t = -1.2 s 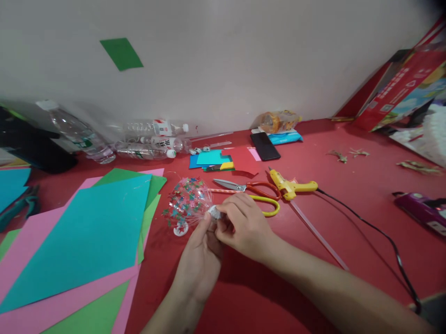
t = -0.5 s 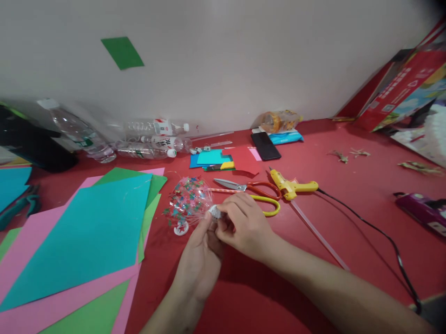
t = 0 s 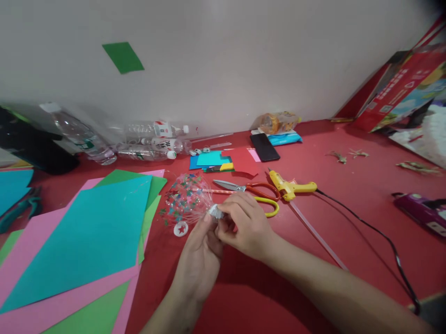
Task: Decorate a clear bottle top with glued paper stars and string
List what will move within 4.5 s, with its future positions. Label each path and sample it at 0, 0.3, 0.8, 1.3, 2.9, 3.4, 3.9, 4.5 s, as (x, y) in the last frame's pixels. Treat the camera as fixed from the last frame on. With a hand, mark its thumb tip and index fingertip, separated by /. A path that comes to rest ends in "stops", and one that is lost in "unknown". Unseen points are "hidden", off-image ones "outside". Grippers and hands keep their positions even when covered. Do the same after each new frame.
clear bottle top with paper stars: (191, 201) (195, 191) (194, 189) (195, 194) (205, 184) (201, 189) (199, 194) (196, 190)
left hand: (211, 213)/(213, 209) (216, 203)/(222, 198) (213, 201)/(219, 199) (215, 203)/(221, 200) (191, 212)/(196, 197) (182, 206)/(196, 195) (167, 210)/(183, 197) (193, 198)/(191, 203)
right hand: (224, 216)/(218, 216) (228, 206)/(223, 202) (224, 206)/(219, 201) (225, 208)/(220, 203) (241, 198)/(237, 193) (236, 201)/(233, 197) (236, 204)/(232, 200) (233, 205)/(225, 201)

